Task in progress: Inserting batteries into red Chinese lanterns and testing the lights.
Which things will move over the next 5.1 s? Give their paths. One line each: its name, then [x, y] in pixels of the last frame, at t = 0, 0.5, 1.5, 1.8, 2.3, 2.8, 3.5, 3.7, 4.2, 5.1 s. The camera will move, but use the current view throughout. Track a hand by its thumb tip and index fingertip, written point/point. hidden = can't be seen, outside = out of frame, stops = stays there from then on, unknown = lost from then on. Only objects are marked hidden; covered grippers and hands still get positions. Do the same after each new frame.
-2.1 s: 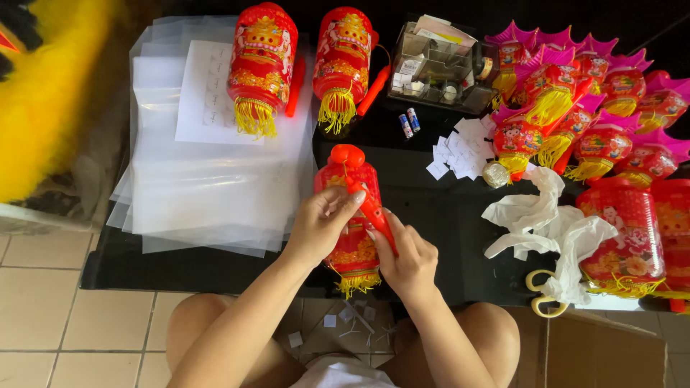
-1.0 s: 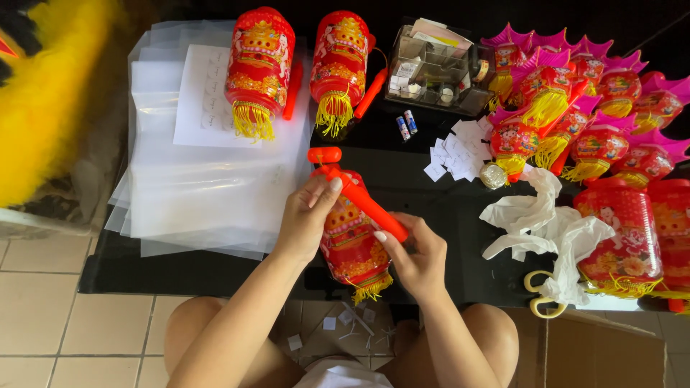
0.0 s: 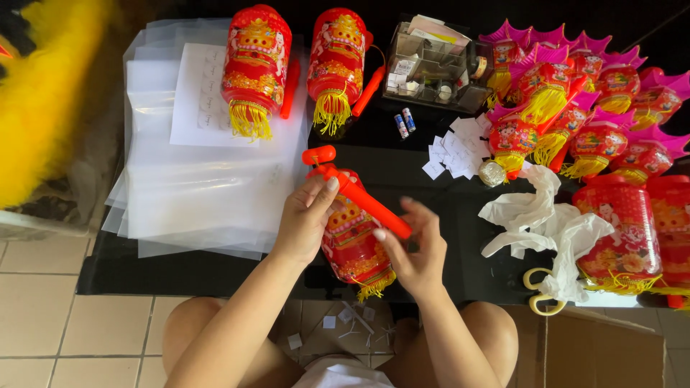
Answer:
red plastic lantern handle: [373, 207] [375, 207] [386, 208] [410, 195] [360, 210] [366, 233] [367, 224] [371, 222] stops
blue and white AA battery: [401, 126] [401, 126] [401, 126] [401, 126] [401, 126] [395, 121] [427, 157] [422, 165] [425, 184] [407, 204]
left hand: [337, 177]/[346, 176] [340, 181]/[348, 177] [329, 182]/[341, 172] [330, 197]/[332, 190] [375, 218]/[374, 204] [382, 240]/[371, 246] [378, 229]/[381, 228] [379, 231]/[379, 223] [382, 239]/[387, 216] [384, 238]/[389, 219]
right hand: [376, 233]/[406, 199] [393, 234]/[402, 202] [400, 224]/[406, 209] [427, 207]/[409, 198] [401, 197]/[391, 188] [390, 130]/[398, 118] [438, 165]/[431, 152] [437, 169]/[436, 148] [440, 178]/[442, 164] [418, 202]/[426, 189]

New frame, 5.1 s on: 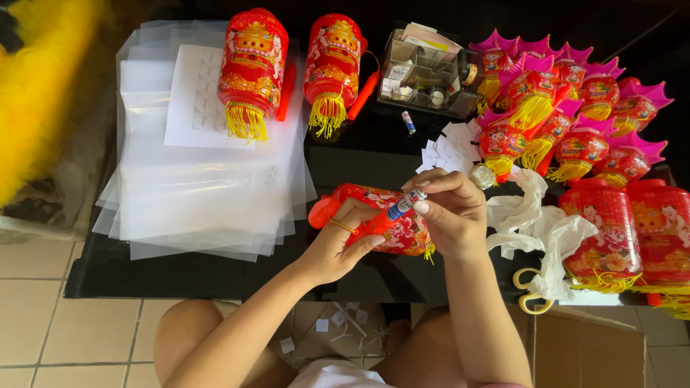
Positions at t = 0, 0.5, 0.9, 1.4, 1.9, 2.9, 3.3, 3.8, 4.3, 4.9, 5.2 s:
red plastic lantern handle: [372, 226] [373, 227] [371, 226] [373, 220] [376, 223] [375, 222] [375, 222] [375, 216] [396, 210] [369, 234] [373, 234]
blue and white AA battery: [409, 122] [409, 122] [409, 122] [409, 122] [406, 128] [417, 208] [418, 206] [400, 203] hidden hidden hidden
left hand: [382, 238]/[386, 219] [381, 238]/[386, 219] [380, 236]/[385, 219] [376, 233]/[381, 214] [382, 237]/[387, 215] [383, 234]/[387, 218] [383, 234]/[386, 219] [383, 228]/[386, 214] [329, 184]/[339, 179] [342, 187]/[352, 180] [351, 194]/[353, 189]
right hand: [415, 202]/[423, 190] [412, 210]/[420, 196] [391, 221]/[390, 212] [413, 123]/[420, 113] [408, 134]/[400, 115] [401, 211]/[416, 187] [402, 209]/[412, 188] [383, 221]/[391, 179] [418, 191]/[400, 181] [362, 223]/[349, 224] [366, 221]/[355, 225]

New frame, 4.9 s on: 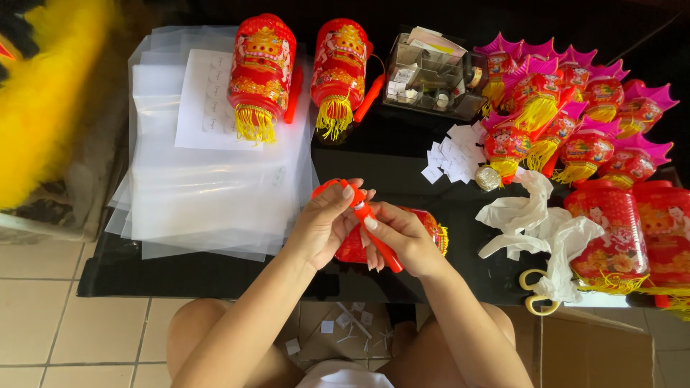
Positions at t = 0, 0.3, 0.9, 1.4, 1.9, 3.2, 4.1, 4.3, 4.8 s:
red lantern with yellow tassel: [388, 233] [388, 233] [388, 233] [388, 233] [388, 233] [388, 233] [388, 233] [388, 233] [418, 209]
red plastic lantern handle: [376, 235] [380, 235] [389, 239] [377, 230] [372, 218] [363, 210] [360, 211] [365, 210] [433, 203]
left hand: [349, 188]/[359, 181] [359, 195]/[360, 190] [365, 199]/[370, 185] [362, 200]/[367, 182] [352, 192]/[354, 174] [348, 195]/[350, 176] [349, 190]/[346, 175] [348, 189]/[346, 173] [346, 230]/[325, 180]
right hand: [369, 223]/[356, 225] [373, 221]/[362, 226] [383, 217]/[368, 228] [360, 248]/[369, 217] [367, 241]/[377, 210] [367, 226]/[370, 198] [361, 224]/[369, 204] [363, 224]/[366, 202] [442, 209]/[424, 206]

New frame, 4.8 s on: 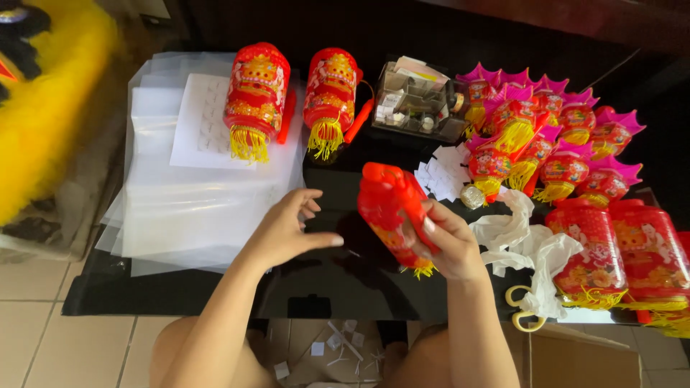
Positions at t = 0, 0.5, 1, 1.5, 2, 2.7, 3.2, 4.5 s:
red lantern with yellow tassel: [396, 219] [432, 249] [422, 264] [442, 288] [353, 224] [346, 221] stops
red plastic lantern handle: [418, 219] [519, 244] [469, 205] [506, 314] [435, 203] [409, 207] stops
left hand: [336, 245]/[316, 197] [395, 299]/[367, 201] [389, 299]/[386, 221] [397, 332]/[421, 252] [302, 202]/[338, 204] [303, 208]/[340, 194] [302, 210]/[342, 198] [293, 212]/[332, 199]
right hand: [427, 224]/[409, 221] [538, 258]/[490, 246] [486, 213]/[450, 205] [505, 319]/[480, 328] [450, 206]/[416, 202] [423, 207]/[395, 214] [423, 205]/[395, 214] [420, 213]/[391, 220]

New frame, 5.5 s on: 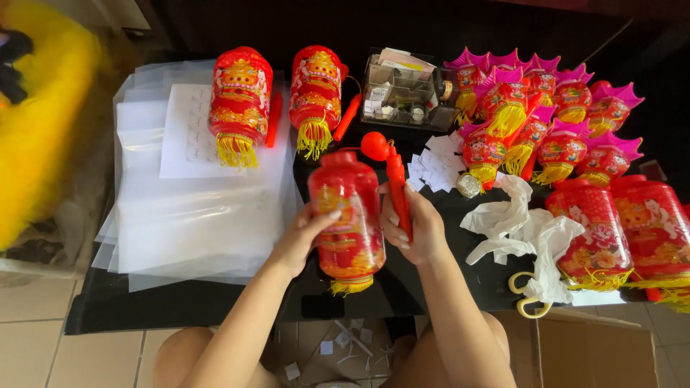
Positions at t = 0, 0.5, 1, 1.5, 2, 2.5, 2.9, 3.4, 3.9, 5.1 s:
red lantern with yellow tassel: [346, 221] [341, 260] [341, 260] [337, 274] [330, 286] [330, 288] [329, 287] [331, 286] stops
red plastic lantern handle: [399, 194] [355, 229] [342, 221] [341, 216] [346, 236] [346, 233] [346, 232] [344, 229] [346, 221] [342, 221]
right hand: [409, 185]/[379, 190] [361, 219]/[344, 235] [343, 235]/[338, 226] [346, 228]/[335, 232] [359, 224]/[334, 250] [355, 222]/[338, 249] [356, 221]/[345, 254] [347, 225]/[341, 252] [338, 230]/[354, 211] [339, 225]/[344, 206]

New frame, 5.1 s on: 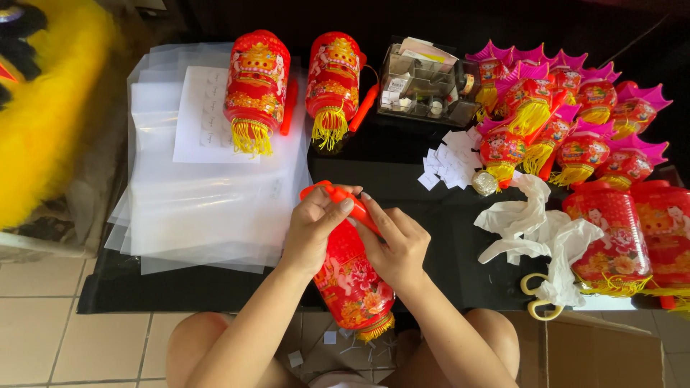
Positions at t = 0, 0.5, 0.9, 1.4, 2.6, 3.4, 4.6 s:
red lantern with yellow tassel: [351, 275] [353, 273] [355, 268] [355, 258] [352, 213] stops
red plastic lantern handle: [361, 213] [370, 209] [386, 192] [394, 194] [428, 178] stops
left hand: [352, 201]/[350, 189] [350, 201]/[359, 185] [336, 195]/[342, 182] [388, 245]/[318, 192] [363, 231]/[305, 169] [363, 229]/[310, 168] [364, 228]/[316, 165]
right hand: [359, 218]/[365, 198] [359, 214]/[370, 192] [385, 196]/[377, 186] [395, 190]/[376, 185] [438, 181]/[409, 173] stops

